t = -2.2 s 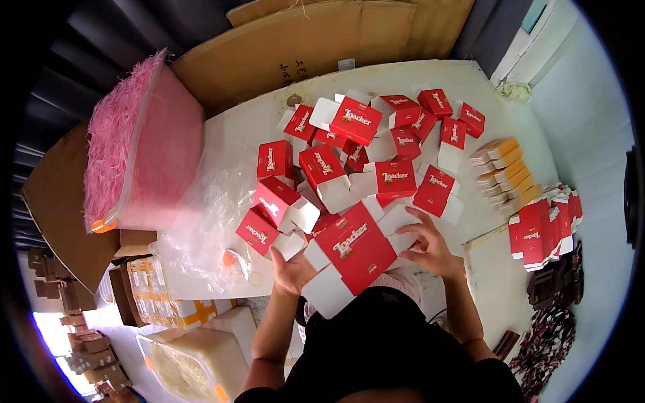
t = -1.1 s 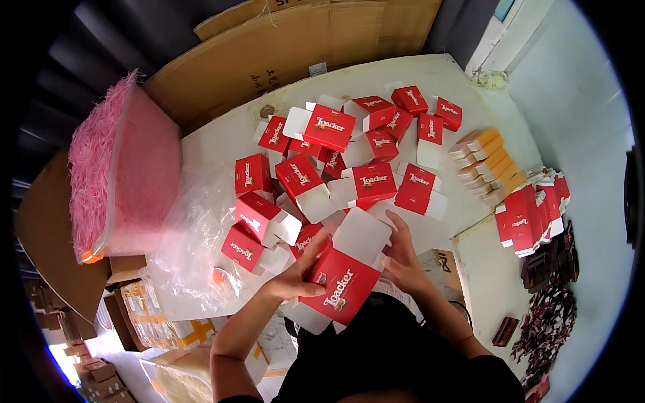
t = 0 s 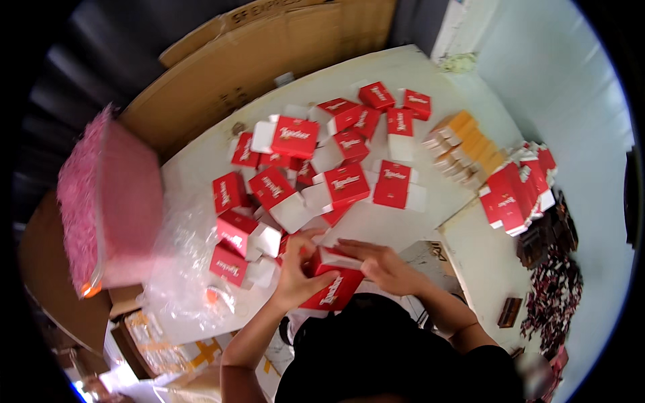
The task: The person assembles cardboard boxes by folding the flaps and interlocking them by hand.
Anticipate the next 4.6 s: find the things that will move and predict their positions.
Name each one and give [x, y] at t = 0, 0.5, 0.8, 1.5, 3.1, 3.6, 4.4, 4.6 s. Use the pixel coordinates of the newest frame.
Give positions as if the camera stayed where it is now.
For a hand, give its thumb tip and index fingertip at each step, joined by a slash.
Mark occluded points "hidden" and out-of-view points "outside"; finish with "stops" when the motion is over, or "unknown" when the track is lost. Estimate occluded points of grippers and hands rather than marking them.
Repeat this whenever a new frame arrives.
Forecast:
red Loacker carton: [333, 282] [342, 280] [346, 279] [348, 277] [344, 280] [340, 280] stops
left hand: [335, 274]/[313, 245] [343, 297]/[331, 238] [347, 298]/[335, 236] [348, 295]/[345, 234] [344, 268]/[342, 247] [338, 267]/[334, 251] [330, 259]/[333, 247] [330, 260]/[330, 247]
right hand: [359, 268]/[340, 249] [354, 264]/[336, 232] [360, 259]/[340, 234] [364, 258]/[344, 237] [354, 275]/[348, 238] [350, 272]/[344, 249] [344, 264]/[339, 248] [344, 264]/[337, 248]

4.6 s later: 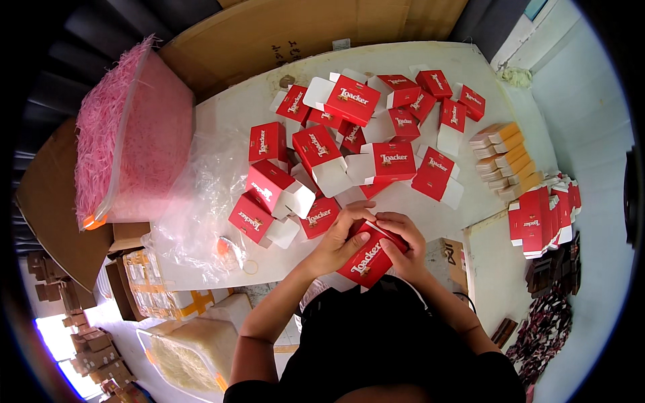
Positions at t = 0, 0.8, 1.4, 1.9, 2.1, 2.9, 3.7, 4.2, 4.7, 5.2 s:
red Loacker carton: [370, 256] [363, 248] [276, 149] [264, 140] stops
red Loacker carton: [433, 173] [433, 173] [433, 173] [433, 173] [435, 175] [477, 216] [403, 242] [328, 289] [365, 278] [374, 248]
left hand: [366, 234]/[371, 220] [359, 229]/[359, 217] [255, 141]/[246, 133] unknown
right hand: [382, 241]/[379, 223] [379, 243]/[377, 227] [422, 228]/[424, 226] [445, 241]/[453, 234] [437, 212]/[457, 188] [481, 260]/[500, 225] [430, 254]/[435, 245] [361, 270]/[366, 268] [395, 236]/[412, 240] [399, 194]/[376, 179]

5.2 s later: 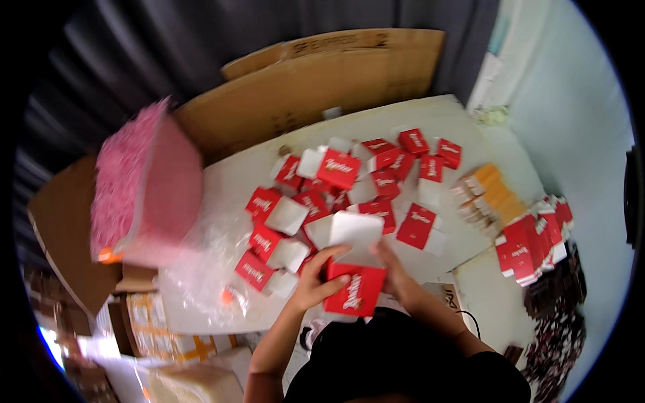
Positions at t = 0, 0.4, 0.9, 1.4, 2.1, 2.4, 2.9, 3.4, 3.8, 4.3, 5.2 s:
red Loacker carton: [354, 288] [363, 285] [365, 298] [370, 299] [360, 304] [360, 302] [419, 199] [424, 186] stops
red Loacker carton: [416, 226] [416, 226] [416, 226] [416, 226] [416, 226] [416, 226] [416, 226] [418, 228] [436, 236] [382, 267] [342, 303]
left hand: [346, 278]/[345, 248] [360, 270]/[356, 242] [364, 291]/[376, 253] [362, 300]/[378, 254] [363, 303]/[374, 262] [365, 295]/[375, 261] [312, 257]/[314, 242] [307, 271]/[311, 259] [316, 273]/[319, 262] [344, 273]/[344, 251] [342, 285]/[333, 296]
right hand: [373, 243]/[355, 233] [380, 273]/[359, 250] [376, 281]/[364, 257] [388, 280]/[371, 261] [372, 309]/[368, 265] [370, 306]/[370, 264] [435, 208]/[422, 209] [426, 253]/[437, 226] [444, 262]/[454, 242] [410, 294]/[419, 268] [380, 289]/[379, 275]

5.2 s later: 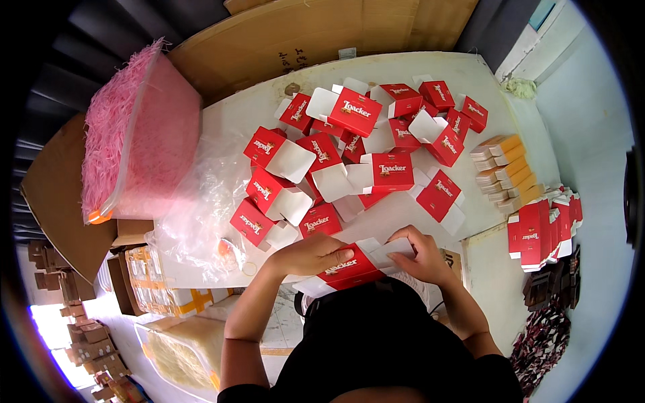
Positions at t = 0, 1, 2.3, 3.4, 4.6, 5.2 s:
red Loacker carton: [348, 267] [358, 265] [357, 271] [443, 178] [452, 186] [452, 186]
red Loacker carton: [438, 195] [438, 195] [438, 195] [438, 195] [512, 194] [352, 258]
left hand: [352, 250]/[339, 259] [361, 258]/[372, 232] [369, 261]/[377, 218] [301, 214]/[298, 205] [328, 228]/[328, 219] [325, 239]/[331, 230]
right hand: [392, 256]/[393, 240] [381, 241]/[373, 222] [380, 251]/[366, 224] [448, 195]/[449, 185] [520, 223]/[530, 218] [400, 268]/[403, 254]

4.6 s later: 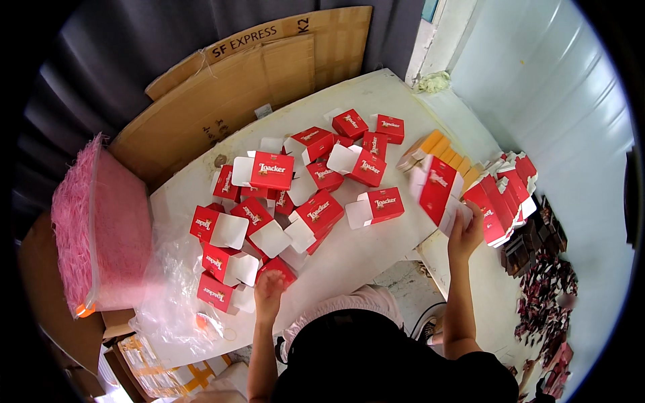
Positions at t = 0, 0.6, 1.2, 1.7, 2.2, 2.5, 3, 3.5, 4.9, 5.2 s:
red Loacker carton: [437, 190] [289, 304] [291, 309] [283, 327] [291, 331] [297, 301] [331, 290] [319, 293] [323, 301] [323, 300]
left hand: [280, 279]/[278, 271] [273, 290]/[276, 281] [274, 290]/[270, 308] [285, 325]/[290, 320] [299, 325]/[300, 292] [295, 295]/[297, 260] [331, 274]/[329, 244] [329, 281]/[330, 244] [329, 282]/[329, 256] [327, 280]/[328, 261]
right hand: [459, 211]/[468, 203] [351, 295]/[348, 283] [341, 307]/[338, 298] [327, 316]/[327, 312] [337, 317]/[320, 296] [332, 281]/[337, 240] [344, 264]/[335, 251] [345, 281]/[325, 253] [348, 285]/[329, 257] [338, 298]/[324, 260]

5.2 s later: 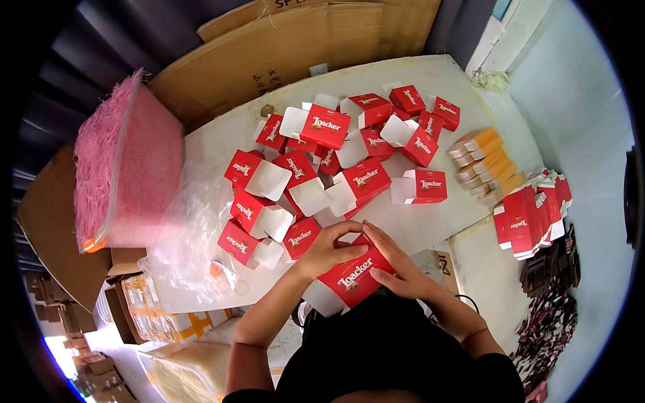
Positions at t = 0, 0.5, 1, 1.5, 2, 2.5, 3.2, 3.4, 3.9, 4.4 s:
red Loacker carton: [358, 271] [347, 254] [355, 228] [418, 167] stops
bunch of flat red Loacker cartons: [517, 221] [517, 221] [517, 221] [517, 221] [512, 218] [509, 221] [497, 232] [497, 233] [474, 267] [415, 256]
left hand: [364, 251]/[368, 231] [347, 227]/[350, 225] [319, 206]/[326, 192] [272, 226]/[274, 209] [273, 245]/[276, 232] [279, 250]/[281, 240] [283, 257]/[287, 248] [291, 260]/[295, 251] [331, 261]/[335, 255] [382, 245]/[372, 229]
right hand: [373, 272]/[367, 228] [372, 247]/[371, 226] [378, 223]/[372, 214] [490, 219]/[512, 210] [508, 239]/[524, 232] [504, 236]/[518, 234] [495, 242]/[518, 246] [496, 243]/[511, 253] [480, 280]/[484, 276] [432, 262]/[438, 234]

